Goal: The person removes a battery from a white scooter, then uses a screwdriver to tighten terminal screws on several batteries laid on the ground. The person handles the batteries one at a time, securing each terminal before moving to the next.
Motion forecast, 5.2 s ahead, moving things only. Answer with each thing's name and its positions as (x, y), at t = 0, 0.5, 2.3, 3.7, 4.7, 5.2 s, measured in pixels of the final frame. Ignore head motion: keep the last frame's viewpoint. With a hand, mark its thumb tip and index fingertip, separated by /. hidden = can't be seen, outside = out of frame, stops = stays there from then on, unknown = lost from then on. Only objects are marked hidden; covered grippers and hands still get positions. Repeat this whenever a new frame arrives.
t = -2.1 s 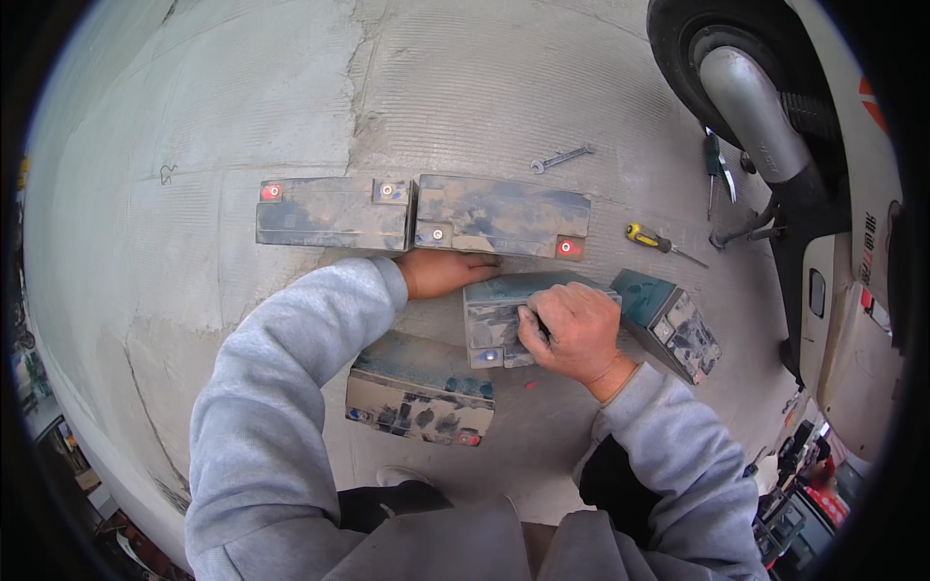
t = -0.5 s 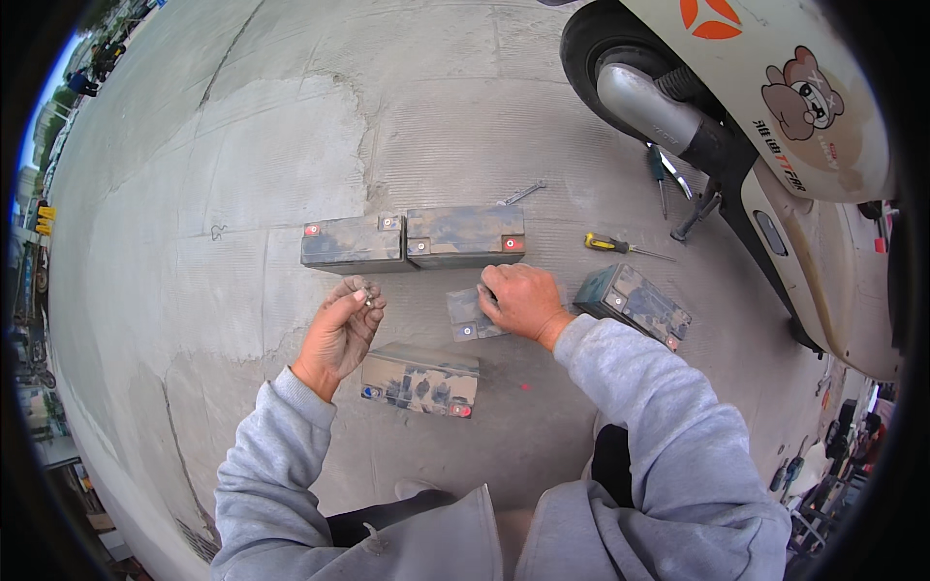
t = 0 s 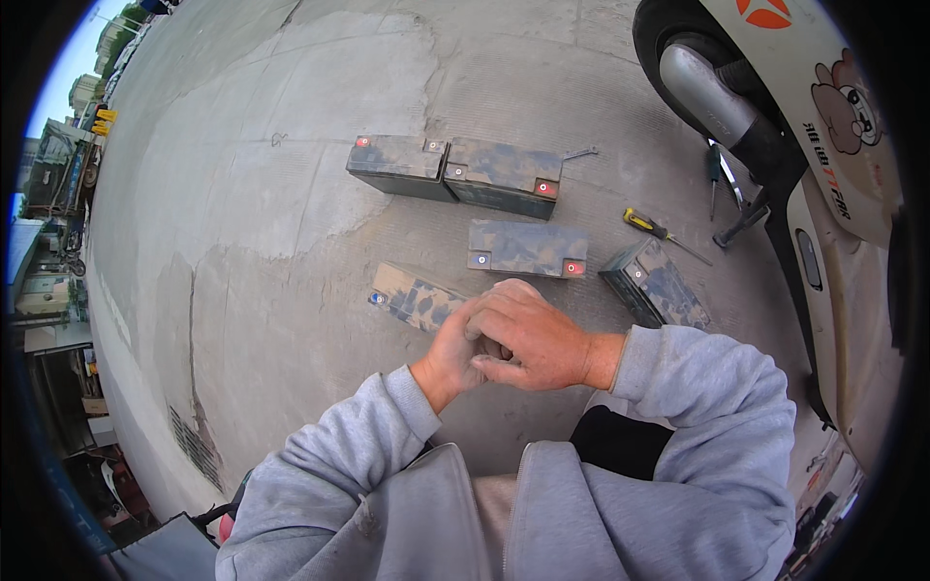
yellow and black screwdriver: (660, 232) (660, 232) (452, 322) (451, 285) (305, 300) (291, 310)
handful of small terminal screws: (406, 240) (426, 265) (385, 327) (380, 317) hidden hidden
left hand: (478, 293)/(504, 298) (419, 230)/(441, 221) (375, 303)/(389, 301) (375, 297)/(386, 293) (388, 302)/(393, 293) (390, 299)/(395, 290)
right hand: (478, 357)/(481, 328) (681, 236)/(683, 218) (568, 334)/(581, 253) (544, 255)/(542, 234) (333, 302)/(322, 261) (309, 321)/(289, 293)

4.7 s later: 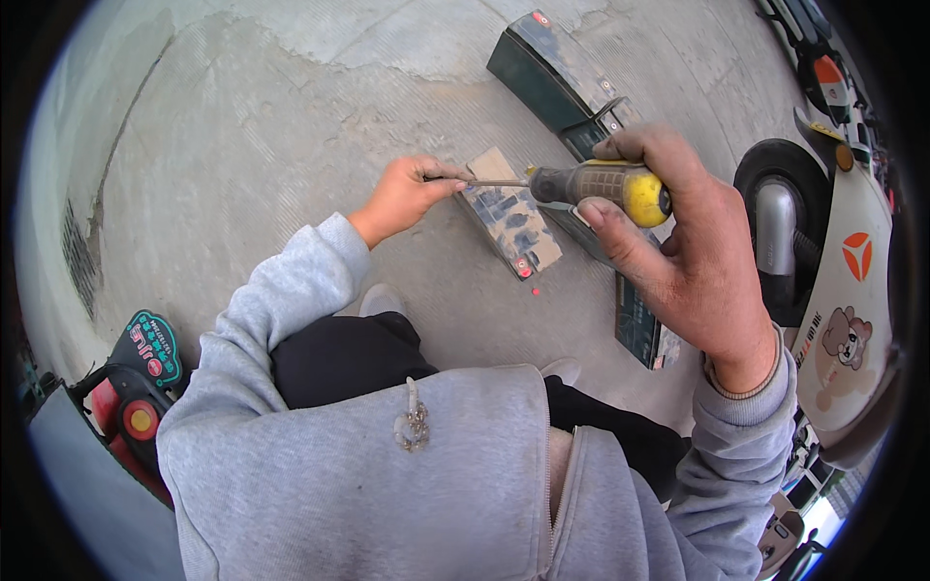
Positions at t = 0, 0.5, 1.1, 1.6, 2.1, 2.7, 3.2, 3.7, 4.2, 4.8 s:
tan dusty battery with dark smudges: (507, 215) (507, 215) (507, 215) (507, 215) (507, 215) (507, 215) (507, 215) (507, 215) (507, 215) (473, 189)
yellow and black screwdriver: (570, 186) (514, 173) hidden hidden hidden (454, 170) (440, 159) (437, 155) (407, 129) (436, 160)
left hand: (461, 189)/(468, 180) (461, 186)/(469, 178) (454, 190)/(460, 176) (460, 108)/(461, 96) (416, 113)/(410, 93) (426, 128)/(415, 107) (401, 98)/(385, 89) (402, 101)/(388, 93) (428, 157)/(422, 135) (423, 161)/(431, 141)
right hand: (598, 215)/(616, 159) (518, 204)/(527, 149) (465, 208)/(492, 171) (365, 159)/(395, 128) (355, 191)/(377, 117) (657, 405)/(690, 376) (638, 402)/(660, 378) (604, 354)/(619, 338) (544, 294)/(583, 246) (467, 235)/(501, 192)

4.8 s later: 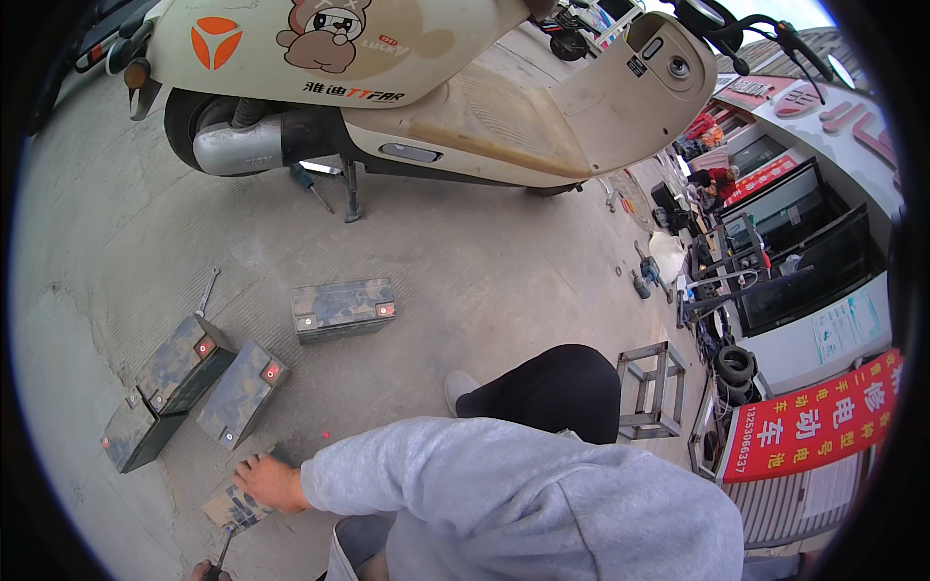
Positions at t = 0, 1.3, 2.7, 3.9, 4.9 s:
left hand: (222, 571)/(209, 563) (310, 406)/(292, 388) (288, 448)/(300, 457) stops
right hand: (280, 500)/(241, 473) (307, 430)/(301, 412) (312, 443)/(285, 412) (308, 457)/(279, 422) (297, 456)/(266, 420)

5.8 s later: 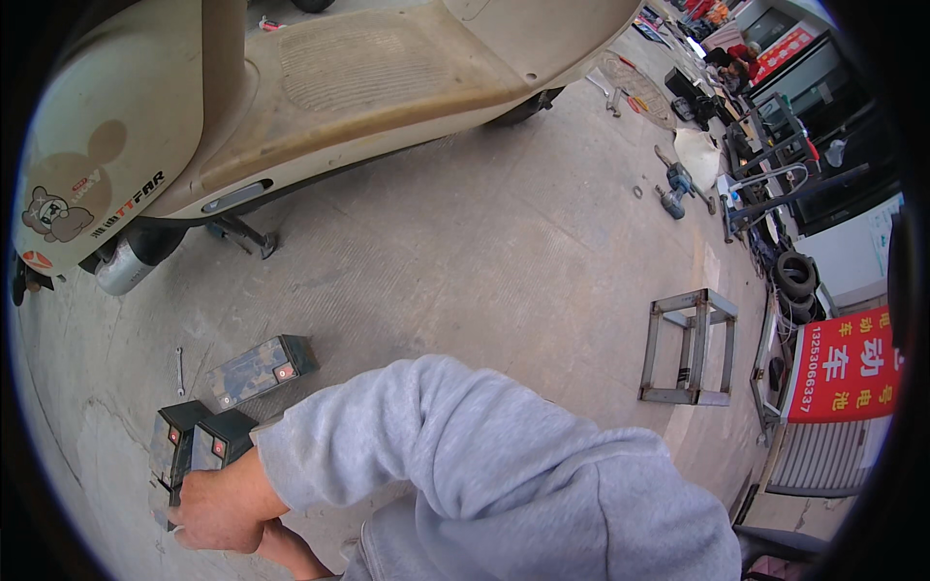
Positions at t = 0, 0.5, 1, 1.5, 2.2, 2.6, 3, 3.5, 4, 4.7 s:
tan dusty battery with dark smudges: hidden hidden (273, 492) (273, 492) (315, 431) (304, 431) (300, 430) (307, 427) (290, 418) (284, 418)
yellow and black screwdriver: hidden hidden (207, 504) (213, 514) (211, 485) (163, 492) (171, 401) hidden hidden (307, 328)
handful of small terminal screws: hidden hidden hidden (248, 507) hidden hidden hidden hidden hidden (320, 418)
left hand: (244, 503)/(254, 510) (267, 495)/(258, 492) (247, 485)/(233, 475) (252, 489)/(230, 476) (332, 426)/(349, 437) (318, 425)/(342, 430) (315, 422)/(338, 429) (310, 428)/(338, 430) (301, 411)/(327, 417) (322, 409)/(329, 400)
right hand: (226, 547)/(202, 525) (231, 522)/(210, 511) (222, 512)/(190, 495) (233, 521)/(200, 512) (227, 507)/(201, 477) (169, 507)/(142, 477) (125, 367)/(131, 348) (388, 432)/(381, 409) (353, 401)/(342, 383) (246, 220)/(268, 242)

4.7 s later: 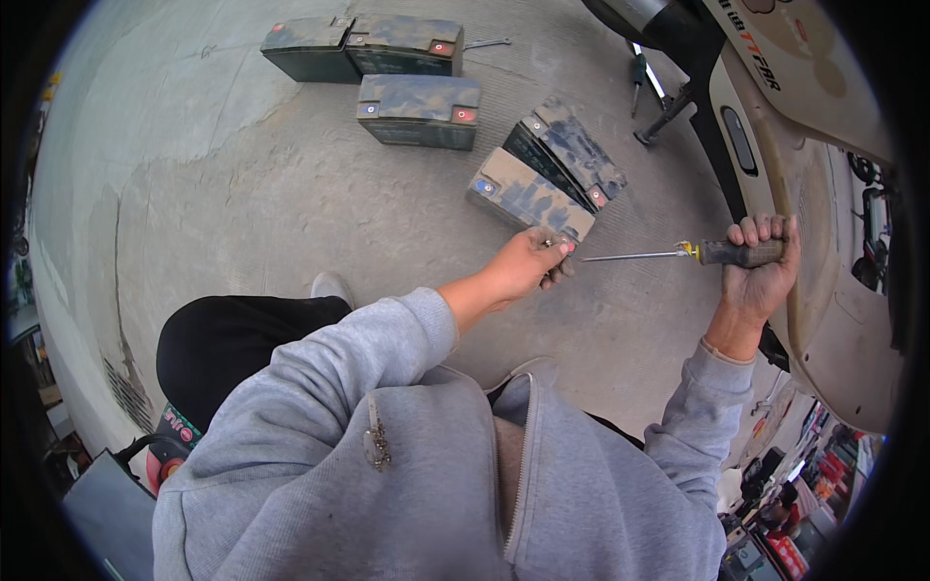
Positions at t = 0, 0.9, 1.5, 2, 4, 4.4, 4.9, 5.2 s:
yellow and black screwdriver: (697, 253) (701, 239) (679, 218) (672, 246) (641, 252) stops
handful of small terminal screws: (549, 244) (554, 259) (540, 246) hidden (527, 224) hidden hidden hidden
left hand: (568, 248)/(571, 250) (564, 230)/(575, 237) (550, 217)/(557, 222) (557, 250)/(563, 251) (552, 225)/(549, 219) (536, 200)/(536, 201) (529, 197)/(528, 199) (527, 197)/(526, 202)
right hand: (795, 220)/(779, 235) (799, 225)/(783, 233) (758, 198)/(743, 201) (713, 242)/(726, 218) (641, 279)/(672, 232) (657, 269)/(678, 230) (656, 270)/(680, 237) (653, 264)/(678, 221)

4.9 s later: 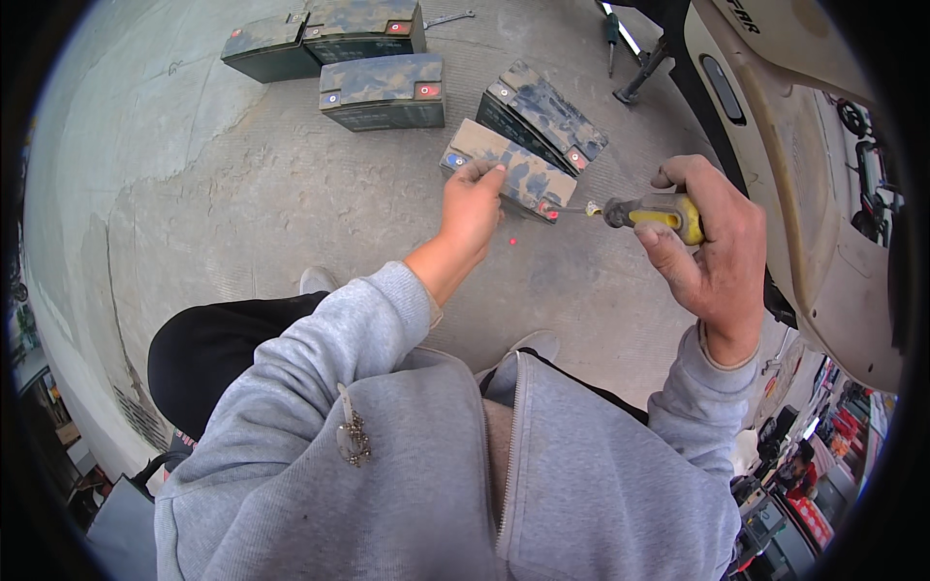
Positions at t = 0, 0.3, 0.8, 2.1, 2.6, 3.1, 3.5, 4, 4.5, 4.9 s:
right hand: (643, 229)/(665, 189) (638, 222)/(661, 172) (635, 222)/(664, 183) (618, 228)/(649, 176) (638, 229)/(657, 177) (639, 227)/(662, 178) (636, 224)/(666, 176) (619, 237)/(653, 185) (635, 229)/(657, 182) (646, 223)/(665, 178)

